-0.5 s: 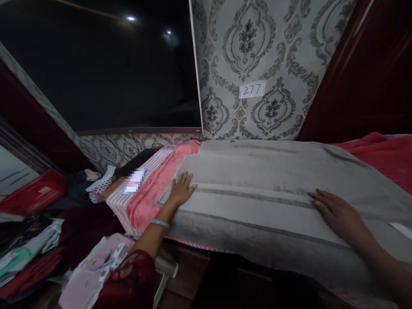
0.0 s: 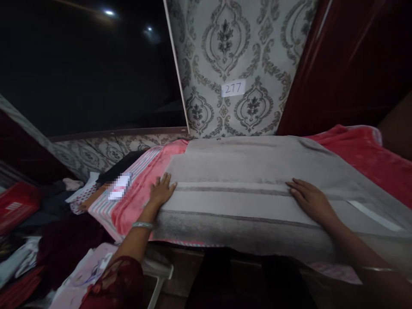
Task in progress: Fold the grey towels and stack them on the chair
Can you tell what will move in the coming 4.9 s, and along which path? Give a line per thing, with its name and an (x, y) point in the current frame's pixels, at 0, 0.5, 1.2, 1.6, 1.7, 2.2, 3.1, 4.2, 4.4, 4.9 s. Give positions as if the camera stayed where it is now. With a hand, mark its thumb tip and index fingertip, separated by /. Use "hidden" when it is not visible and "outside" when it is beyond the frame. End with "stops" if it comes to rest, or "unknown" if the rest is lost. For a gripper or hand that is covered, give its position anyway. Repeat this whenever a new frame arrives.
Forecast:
grey towel: (254, 187) (254, 187) (251, 188) (273, 191) (274, 192) (276, 188) (261, 186) stops
left hand: (175, 183)/(169, 175) (164, 182)/(160, 181) (170, 171)/(172, 165) (220, 179)/(225, 172) (225, 187)/(230, 181) (234, 173)/(239, 166) (199, 172)/(197, 170) (208, 179)/(208, 171) stops
right hand: (291, 190)/(286, 184) (290, 189)/(284, 183) (289, 188)/(284, 182) (289, 187)/(284, 182) (289, 187)/(283, 182) (288, 186)/(283, 181) (269, 175)/(265, 169) (246, 170)/(243, 161) (250, 171)/(245, 161) (254, 172)/(248, 163)

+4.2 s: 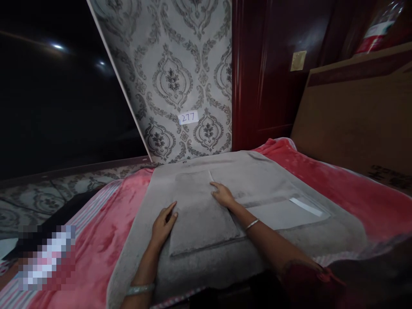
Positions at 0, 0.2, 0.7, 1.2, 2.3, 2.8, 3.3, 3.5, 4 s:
left hand: (177, 213)/(176, 202) (178, 213)/(178, 203) (179, 214)/(179, 202) (180, 214)/(180, 203) (215, 226)/(215, 204) (197, 181)/(199, 175) (198, 184)/(199, 177) (198, 183)/(199, 177) (209, 176)/(212, 171)
right hand: (213, 192)/(210, 183) (217, 192)/(211, 183) (221, 192)/(214, 184) (222, 192)/(215, 183) (216, 175)/(212, 169) (200, 206)/(196, 193) (203, 217)/(194, 202) (215, 245)/(197, 229) (209, 211)/(200, 200)

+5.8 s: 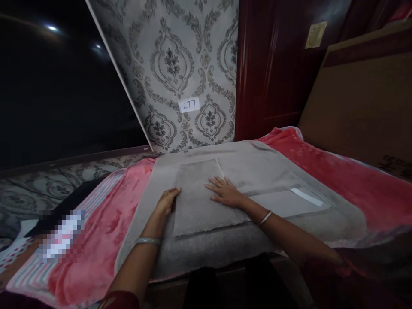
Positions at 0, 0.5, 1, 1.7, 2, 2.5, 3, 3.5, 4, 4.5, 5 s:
grey towel: (232, 191) (228, 186) (201, 198) (205, 196) (207, 196) (210, 196) (210, 195) (211, 195) (209, 196) (209, 200) (206, 198)
left hand: (185, 188)/(183, 189) (188, 179)/(187, 176) (151, 197)/(147, 196) (192, 185)/(192, 181) (191, 177)/(192, 175) (197, 179)/(199, 177) (195, 176)/(193, 169) (207, 195)/(205, 183) (174, 212)/(174, 198) (169, 219)/(169, 204) (170, 221)/(169, 204)
right hand: (210, 198)/(205, 186) (237, 180)/(234, 170) (262, 185)/(260, 177) (263, 185)/(260, 179) (263, 185)/(259, 178) (263, 185)/(260, 178) (263, 185)/(261, 179) (265, 186)/(261, 180) (209, 169)/(207, 162) (200, 167)/(198, 165) (181, 169)/(177, 164)

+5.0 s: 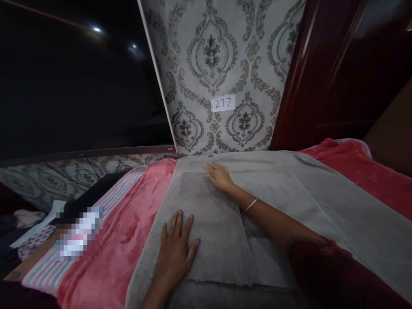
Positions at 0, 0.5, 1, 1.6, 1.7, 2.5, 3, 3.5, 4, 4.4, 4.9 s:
grey towel: (241, 220) (241, 219) (241, 219) (241, 219) (241, 219) (240, 213) (236, 213) (237, 219) (218, 227) (214, 216) (213, 219)
left hand: (193, 240)/(192, 217) (195, 246)/(194, 221) (193, 243)/(192, 221) (195, 240)/(192, 218) (194, 239)/(191, 218) (224, 220)/(223, 203) (246, 223)/(242, 205) (247, 222)/(243, 201) (203, 203)/(205, 201) (196, 198)/(196, 181) (189, 216)/(189, 207)
right hand: (208, 175)/(202, 169) (183, 188)/(180, 180) (188, 186)/(185, 180) (220, 201)/(216, 188) (222, 208)/(220, 193) (344, 220)/(327, 206) (325, 220)/(324, 214) (304, 194)/(284, 178) (217, 211)/(210, 198) (275, 207)/(268, 199) (273, 208)/(266, 200)

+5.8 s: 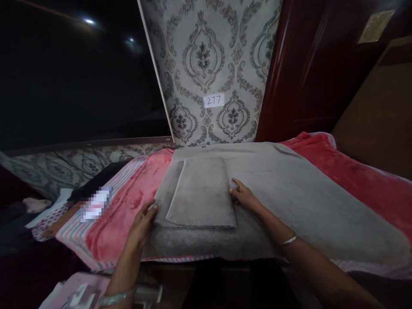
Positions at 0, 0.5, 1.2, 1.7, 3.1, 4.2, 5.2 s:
grey towel: (200, 192) (200, 192) (180, 218) (180, 216) (216, 197) (215, 201) (216, 201)
left hand: (160, 206)/(157, 202) (186, 208)/(181, 204) (147, 227)/(148, 223) (148, 221)/(145, 217) unknown
right hand: (228, 190)/(230, 180) (222, 193)/(228, 177) (208, 173)/(208, 169) (199, 173)/(201, 173) (247, 176)/(248, 169) (243, 167)/(243, 171) (227, 186)/(226, 176)

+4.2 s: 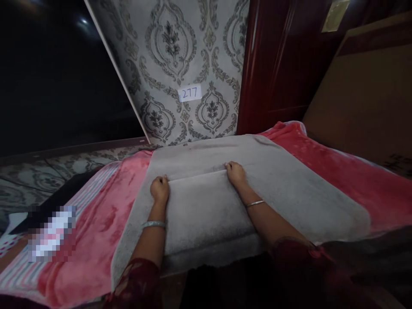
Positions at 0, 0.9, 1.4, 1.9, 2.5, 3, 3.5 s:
grey towel: (201, 204) (202, 205) (206, 203) (202, 202) (187, 136) (199, 206) (199, 204)
left hand: (164, 177)/(165, 182) (184, 194)/(179, 183) (166, 193)/(160, 184) (168, 184)/(162, 183) (134, 160)/(129, 154) (148, 213)/(150, 214) (163, 202)/(157, 205)
right hand: (227, 165)/(227, 168) (211, 188)/(210, 176) (238, 180)/(237, 170) (230, 173)/(230, 171) (250, 137)/(248, 127) (255, 195)/(251, 196) (239, 191)/(246, 195)

